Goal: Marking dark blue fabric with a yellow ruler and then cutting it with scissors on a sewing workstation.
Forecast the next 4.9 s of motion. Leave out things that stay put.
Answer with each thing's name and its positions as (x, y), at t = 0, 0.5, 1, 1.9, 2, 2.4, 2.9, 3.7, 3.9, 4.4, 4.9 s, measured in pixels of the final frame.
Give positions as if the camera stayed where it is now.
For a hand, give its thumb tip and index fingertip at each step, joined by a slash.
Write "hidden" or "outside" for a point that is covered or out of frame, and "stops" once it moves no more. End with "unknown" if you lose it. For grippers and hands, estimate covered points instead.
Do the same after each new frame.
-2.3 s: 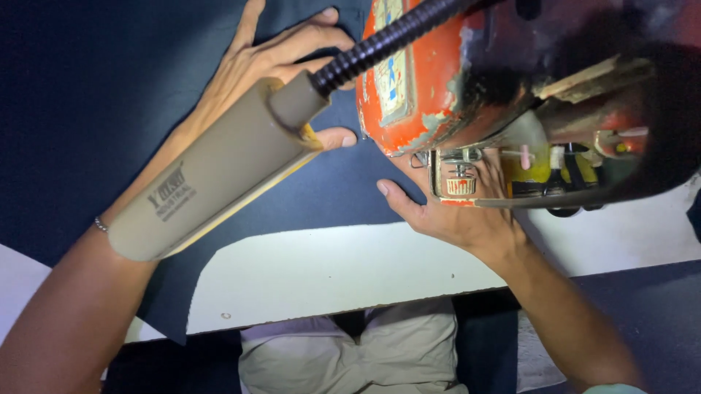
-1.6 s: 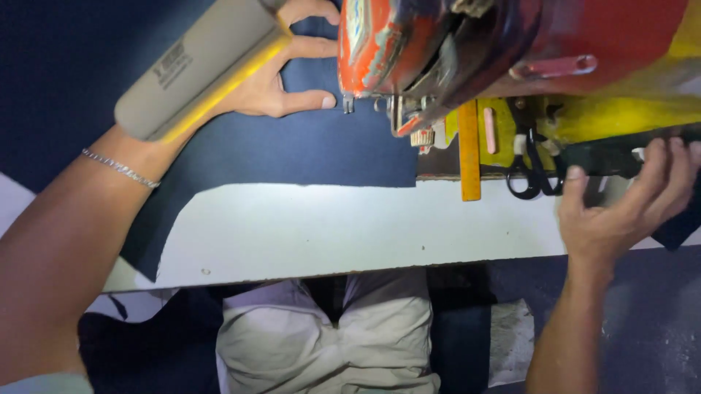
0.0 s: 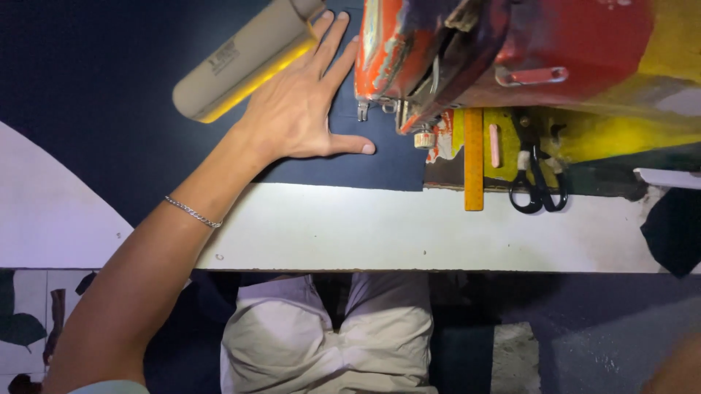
dark blue fabric panel: (126, 77) (160, 147) (150, 138) (165, 154) (167, 152) (153, 157) (145, 153) (160, 165) (140, 177) (91, 185) (99, 169)
black tailor's scissors: (533, 153) (533, 153) (533, 153) (538, 149) (535, 143) (533, 148) (388, 230) (489, 243) (528, 229) (448, 282) (369, 311)
left hand: (374, 153)/(359, 34) (346, 260)/(331, 140) (340, 260)/(355, 173) (353, 115)/(337, 107) (349, 111)/(339, 108) (334, 98)/(330, 100) (328, 96)/(328, 100) (389, 297)/(351, 217) (337, 281)/(309, 232) (154, 202)/(197, 168) (269, 195)/(252, 187)

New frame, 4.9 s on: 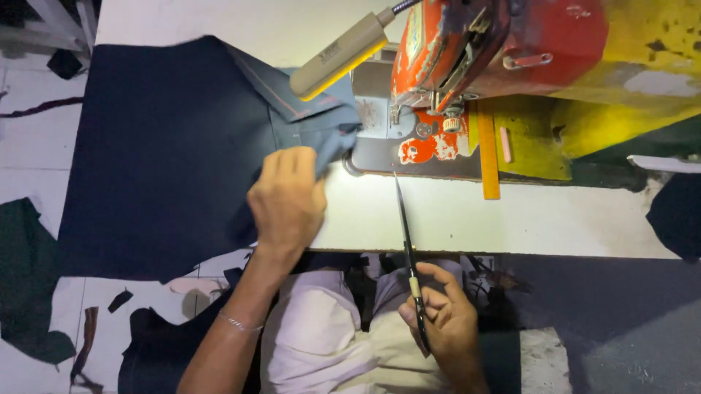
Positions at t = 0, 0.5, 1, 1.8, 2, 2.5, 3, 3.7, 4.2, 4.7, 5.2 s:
dark blue fabric panel: (197, 153) (171, 176) (171, 175) (166, 174) (187, 177) (219, 183) (238, 163) (239, 160) (242, 155) (243, 147) (246, 146)
black tailor's scissors: (411, 263) (302, 232) (316, 197) (392, 198) (503, 199) (566, 144) stops
left hand: (320, 181)/(308, 172) (234, 169)/(235, 158) (222, 180)/(241, 170) (208, 174)/(249, 146) (266, 168)/(263, 125) (360, 237)/(367, 177) (377, 207)/(369, 142) (377, 205)/(369, 142) (379, 181)/(372, 119) (381, 178)/(371, 109) (383, 180)/(372, 106)
right hand: (402, 306)/(416, 268) (295, 276)/(314, 237) (315, 252)/(332, 205) (394, 247)/(399, 197) (492, 241)/(509, 217) (380, 198)/(380, 181) (399, 124)/(403, 128) (530, 109)/(525, 108) (428, 170)/(432, 149) (409, 145)/(412, 150) (398, 141)/(397, 140)

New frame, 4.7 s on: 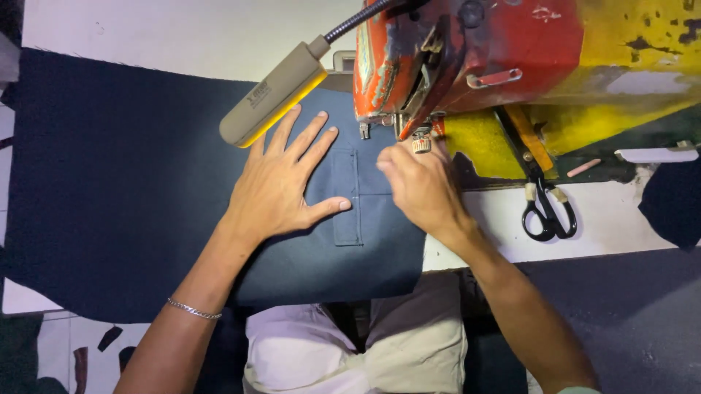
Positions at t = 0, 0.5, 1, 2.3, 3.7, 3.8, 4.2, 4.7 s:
dark blue fabric panel: (192, 192) (194, 191) (195, 190) (189, 161) (195, 158) (195, 159) (193, 157) (188, 156)
left hand: (352, 204)/(334, 129) (354, 207)/(334, 127) (362, 229)/(348, 163) (357, 209)/(360, 157) (368, 210)/(367, 157) stops
right hand: (381, 162)/(384, 165) (367, 160)/(366, 158) (360, 199)/(365, 174) (369, 204)/(373, 144) (609, 172)/(643, 154) (579, 181)/(650, 149) (597, 181)/(650, 149) (591, 181)/(649, 150)

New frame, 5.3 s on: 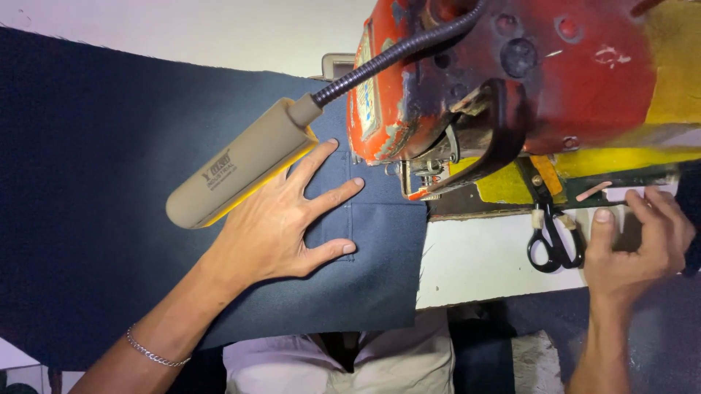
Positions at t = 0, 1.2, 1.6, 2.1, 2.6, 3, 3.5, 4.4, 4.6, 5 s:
dark blue fabric panel: (148, 197) (150, 199) (150, 199) (145, 202) (140, 199) (145, 190) (144, 169) (212, 185) (187, 203) (152, 180)
left hand: (356, 246)/(359, 184) (358, 251)/(359, 188) (356, 249)/(357, 186) (357, 245)/(351, 188) (350, 251)/(342, 198) (349, 243)/(341, 193) (346, 231)/(342, 179) (345, 223)/(336, 183) stops
right hand: (605, 210)/(630, 193) (605, 209)/(627, 194) (605, 215)/(652, 193) (553, 221)/(560, 208) (355, 234)/(362, 200) (356, 228)/(366, 190) (356, 216)/(366, 176) (358, 218)/(380, 169) (357, 221)/(380, 173) (358, 229)/(372, 180)

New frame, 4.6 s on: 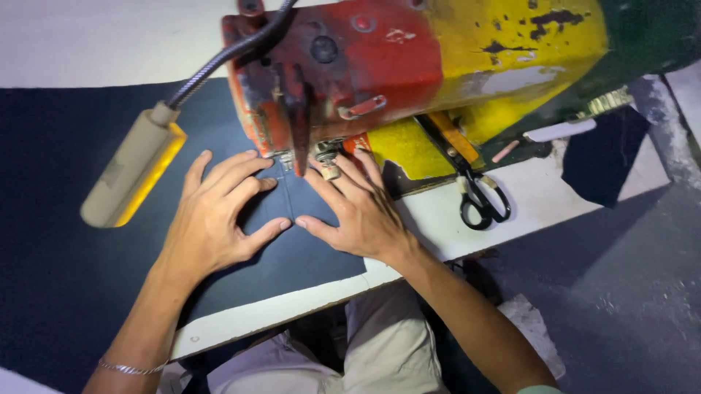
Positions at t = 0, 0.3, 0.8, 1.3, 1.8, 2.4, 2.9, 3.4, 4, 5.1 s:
dark blue fabric panel: (131, 230) (100, 218) (107, 231) (100, 225) (103, 207) (79, 188) (83, 174) (71, 158) (73, 167) (78, 163)
left hand: (287, 224)/(272, 190) (286, 221)/(271, 192) (288, 224)/(277, 188) (285, 220)/(273, 189) (280, 214)/(271, 197) (276, 195)/(267, 176) (273, 179)/(259, 161) (271, 166)/(258, 145) (296, 194)/(268, 176) (291, 190)/(267, 175)
right hand: (295, 218)/(305, 173) (301, 228)/(302, 181) (299, 236)/(301, 185) (294, 241)/(298, 195) (298, 235)/(302, 189) (296, 215)/(295, 168) (296, 209)/(301, 180) (295, 195)/(297, 161) (515, 153)/(547, 136) unknown

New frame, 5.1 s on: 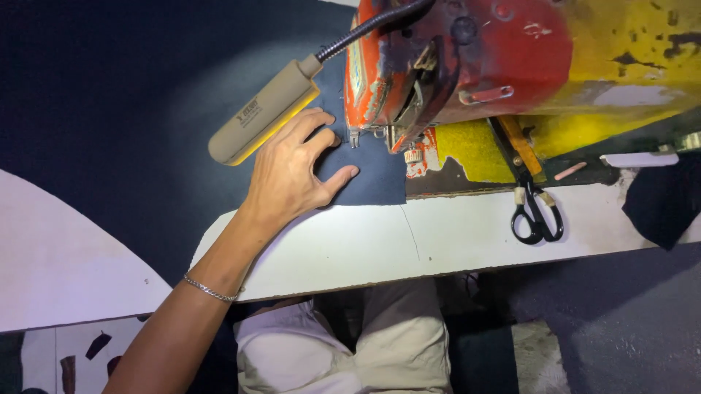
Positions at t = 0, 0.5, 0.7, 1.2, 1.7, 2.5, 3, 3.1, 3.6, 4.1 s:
dark blue fabric panel: (170, 104) (173, 104) (175, 109) (170, 191) (162, 204) (173, 200) (174, 207) (175, 206) (145, 193) (127, 219)
black tailor's scissors: (522, 178) (522, 178) (522, 178) (520, 183) (471, 235) (410, 226) (367, 206) (365, 201) (401, 266) (328, 288)
left hand: (352, 168)/(333, 149) (353, 169)/(335, 149) (351, 169)/(335, 146) (329, 260)/(328, 231) (358, 305)/(359, 248) (347, 309)/(353, 261) (355, 306)/(356, 259) (356, 306)/(352, 264) (296, 217)/(298, 215) (244, 238)/(238, 220)

